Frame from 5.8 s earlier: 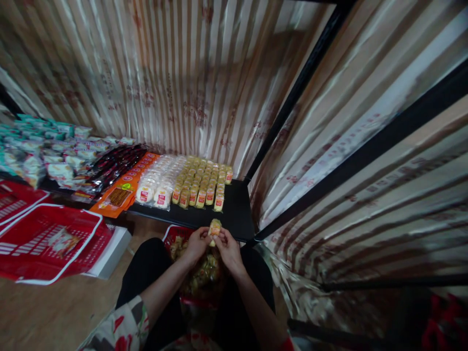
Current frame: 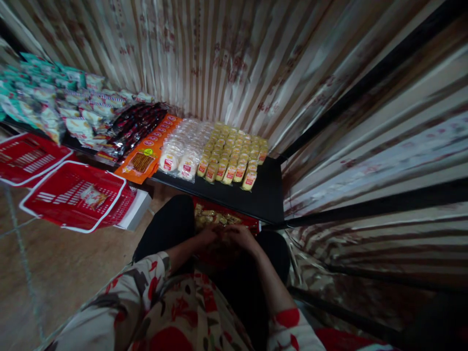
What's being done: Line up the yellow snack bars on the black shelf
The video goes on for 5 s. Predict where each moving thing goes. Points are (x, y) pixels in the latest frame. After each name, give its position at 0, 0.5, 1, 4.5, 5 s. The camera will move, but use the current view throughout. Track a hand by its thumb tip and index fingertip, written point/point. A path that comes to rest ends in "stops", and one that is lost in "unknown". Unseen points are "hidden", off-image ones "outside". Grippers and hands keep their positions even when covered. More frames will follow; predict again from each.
yellow snack bar with red label: hidden (232, 218) (257, 201) (262, 159) (262, 159)
left hand: (218, 239)/(224, 228) (230, 226)/(229, 220) (246, 207)/(249, 198) (208, 218)/(211, 216) unknown
right hand: (230, 233)/(223, 231) (238, 218)/(238, 208) (261, 201)/(263, 192) (212, 220)/(207, 215) (206, 219)/(202, 216)

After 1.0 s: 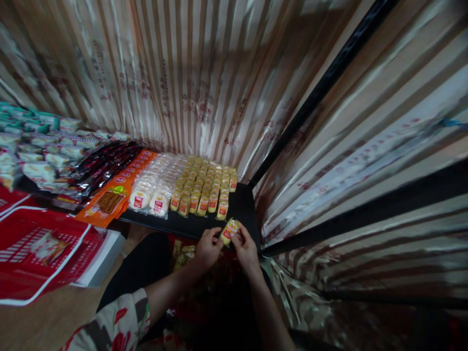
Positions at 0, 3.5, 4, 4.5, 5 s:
yellow snack bar with red label: (229, 232) (232, 187) stops
left hand: (220, 240)/(222, 230) (185, 257)/(188, 254) unknown
right hand: (231, 233)/(234, 222) (189, 259)/(183, 253) (184, 257)/(179, 254) (195, 257)/(194, 258) (206, 259)/(207, 262)

